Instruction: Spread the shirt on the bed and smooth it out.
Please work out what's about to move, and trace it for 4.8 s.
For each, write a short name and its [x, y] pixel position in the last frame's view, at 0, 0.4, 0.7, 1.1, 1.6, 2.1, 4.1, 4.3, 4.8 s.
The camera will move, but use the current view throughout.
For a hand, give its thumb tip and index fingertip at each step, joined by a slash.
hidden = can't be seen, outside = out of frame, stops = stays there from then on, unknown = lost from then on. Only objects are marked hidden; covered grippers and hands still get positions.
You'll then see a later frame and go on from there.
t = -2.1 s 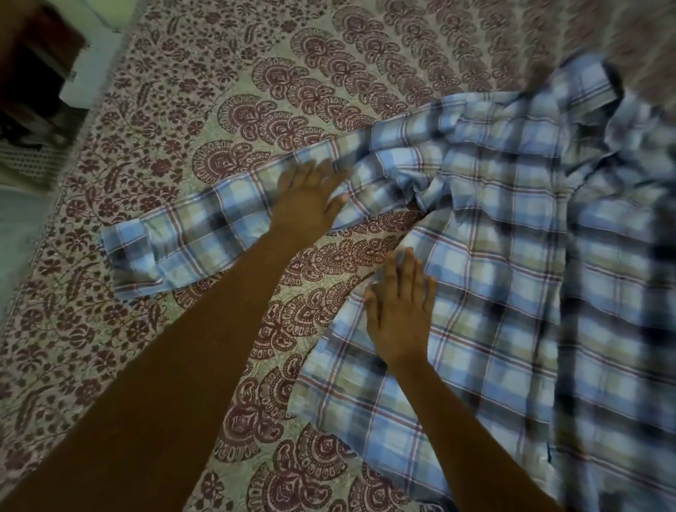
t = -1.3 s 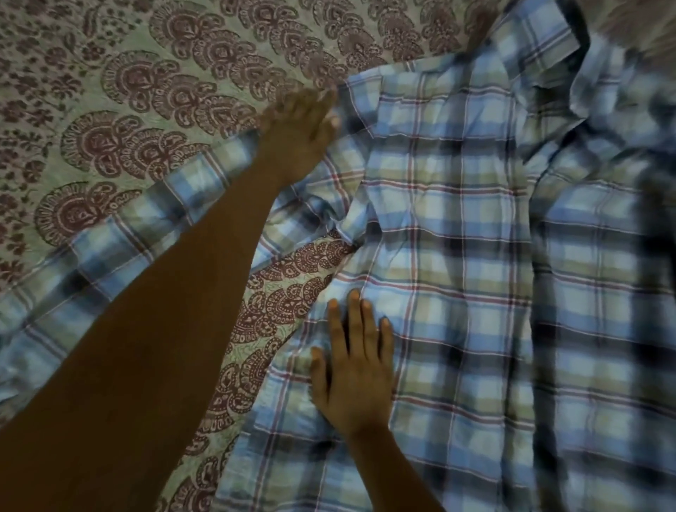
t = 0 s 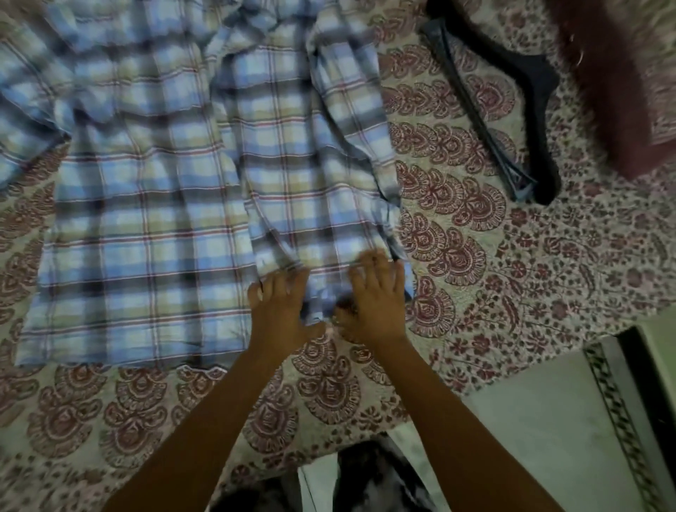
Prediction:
blue plaid shirt: [224, 143] [230, 146] [231, 147] [220, 145] [220, 149] [229, 153] [294, 157] [280, 159] [271, 164]
left hand: [322, 332]/[303, 278] [275, 317]/[291, 281] [232, 326]/[239, 294] [221, 335]/[219, 316] [229, 344]/[231, 322] [274, 281]/[267, 275] [515, 210]/[508, 214] [507, 236]/[485, 227] [483, 267]/[470, 250]
right hand: [335, 312]/[356, 276] [398, 285]/[393, 248] [389, 291]/[392, 254] [400, 280]/[417, 252] [388, 278]/[383, 255] [416, 263]/[435, 253] unknown

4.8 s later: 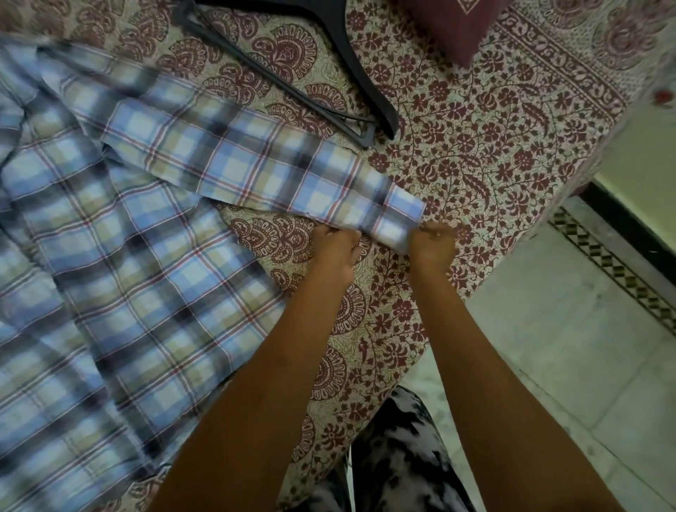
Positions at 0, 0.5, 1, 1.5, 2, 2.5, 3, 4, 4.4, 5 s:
blue plaid shirt: [53, 274] [22, 281] [22, 285] [57, 279] [64, 253] [51, 245] [41, 238] [20, 229] [19, 241] [37, 263]
left hand: [361, 237]/[347, 222] [265, 242]/[261, 228] [92, 278]/[82, 267] [19, 194]/[17, 179] outside outside outside [276, 189]/[266, 148] [251, 199]/[237, 162] [168, 211]/[136, 174]
right hand: [415, 230]/[423, 223] [356, 216]/[365, 201] [166, 208]/[171, 196] [140, 80]/[145, 67] [144, 21]/[157, 22] [111, 66]/[132, 44] [117, 88]/[159, 63] [400, 173]/[389, 155] [356, 193]/[367, 174] [213, 63]/[225, 78]

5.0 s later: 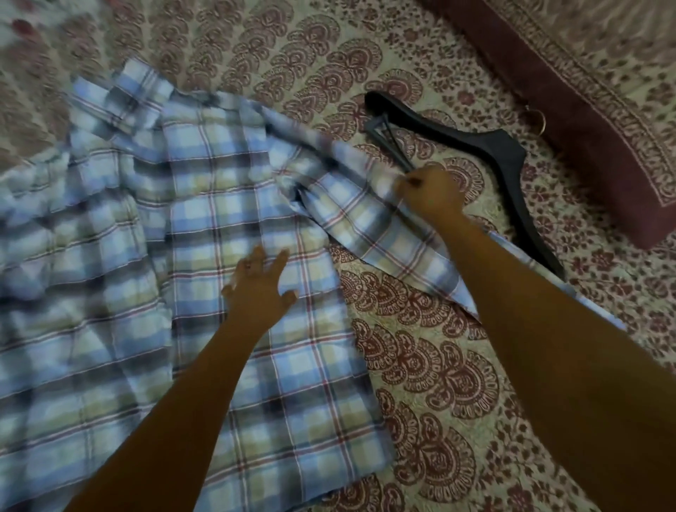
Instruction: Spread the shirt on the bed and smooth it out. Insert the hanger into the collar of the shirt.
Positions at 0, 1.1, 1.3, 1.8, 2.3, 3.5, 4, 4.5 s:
black clothes hanger: [496, 155] [496, 155] [496, 155] [496, 155] [487, 156] [280, 145] [111, 219] outside
left hand: [296, 288]/[282, 244] [192, 427]/[183, 376] [197, 445]/[192, 400] [190, 417]/[198, 397] [367, 281]/[369, 271] [201, 229]/[194, 197] [6, 268]/outside outside
right hand: [397, 178]/[399, 191] [334, 377]/[364, 357] [359, 381]/[375, 386] [380, 370]/[395, 356] [522, 218]/[539, 202] [378, 214]/[365, 201] [184, 229]/[193, 183] [134, 200]/[144, 188]

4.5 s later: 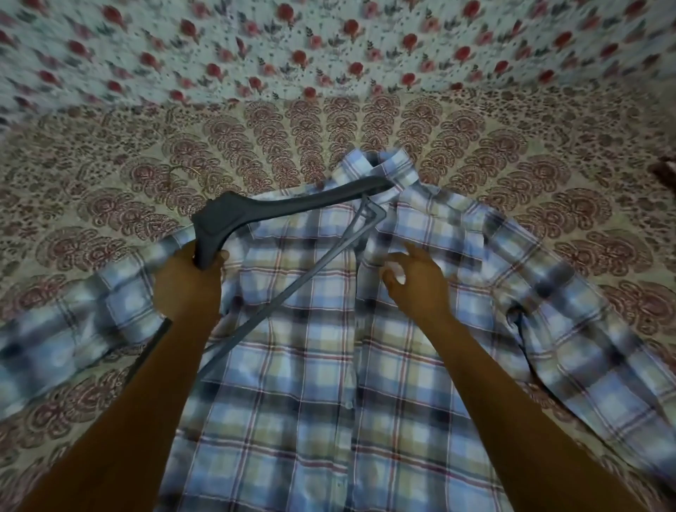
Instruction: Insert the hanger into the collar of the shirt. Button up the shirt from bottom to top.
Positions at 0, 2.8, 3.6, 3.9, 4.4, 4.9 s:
blue plaid shirt: [354, 354] [357, 333] [368, 330] [368, 330] [356, 370] [352, 377]
black clothes hanger: [232, 219] [398, 166] hidden hidden hidden hidden
left hand: [222, 250]/[208, 244] [321, 160]/[327, 166] [348, 293]/[355, 292] [322, 418]/[328, 410] outside/[307, 506] outside
right hand: [382, 271]/[384, 259] [429, 181]/[437, 193] [396, 283]/[399, 268] [370, 447]/[375, 407] outside outside

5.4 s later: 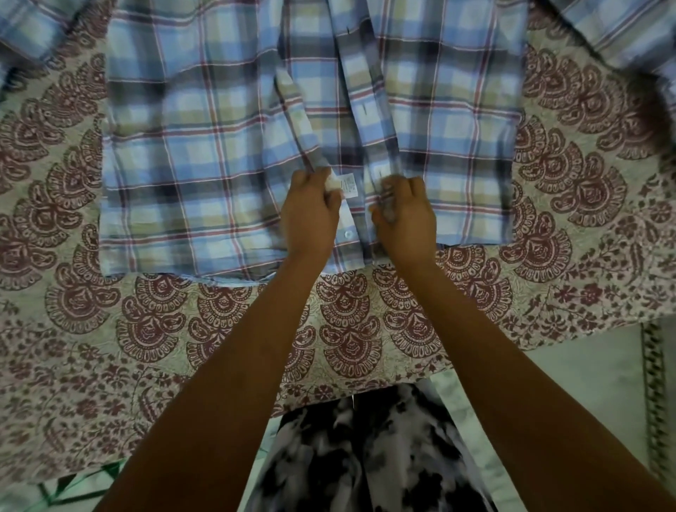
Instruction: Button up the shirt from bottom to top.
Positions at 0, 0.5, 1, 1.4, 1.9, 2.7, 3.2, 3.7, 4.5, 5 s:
blue plaid shirt: [327, 32] [320, 38] [314, 45] [324, 37] [330, 38] [328, 35] [331, 38] [332, 41] [333, 50] [330, 53]
left hand: [335, 188]/[327, 167] [320, 195]/[328, 197] [324, 188]/[332, 179] [330, 185]/[336, 188] [339, 189]/[344, 189] [339, 181]/[348, 182] [342, 183]/[349, 184] [338, 192]/[351, 190] [339, 181]/[340, 180] [317, 182]/[322, 179]
right hand: [377, 203]/[387, 182] [354, 211]/[338, 194] [346, 197]/[354, 194] [362, 194]/[358, 191] [355, 199]/[351, 192] [363, 190]/[358, 183] [362, 194]/[357, 188] [360, 194]/[356, 191] [353, 191]/[349, 190] [356, 188]/[350, 187]

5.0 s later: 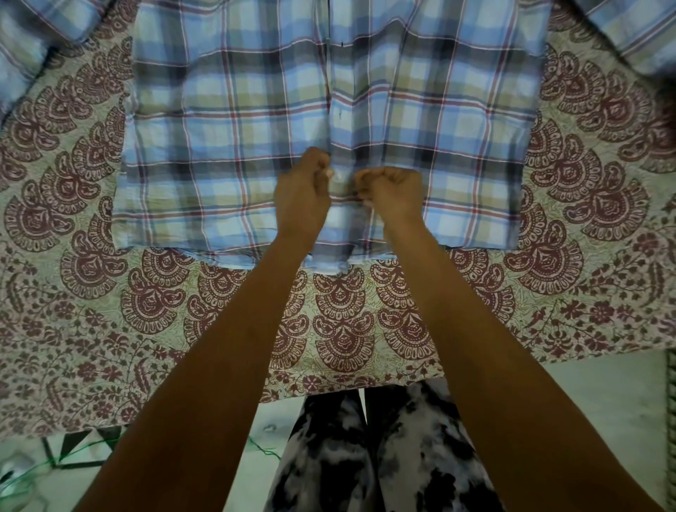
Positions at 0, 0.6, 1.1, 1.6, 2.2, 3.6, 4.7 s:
left hand: [320, 171]/[326, 168] [333, 174]/[328, 169] [306, 248]/[304, 219] [279, 246]/[278, 251] [311, 112]/[323, 108] [318, 130]/[328, 131] [329, 131]/[337, 127]
right hand: [360, 180]/[352, 178] [346, 184]/[345, 183] [373, 266]/[368, 225] [363, 242]/[357, 235] [330, 137]/[344, 110] [348, 139]/[352, 134] [356, 130]/[341, 134]

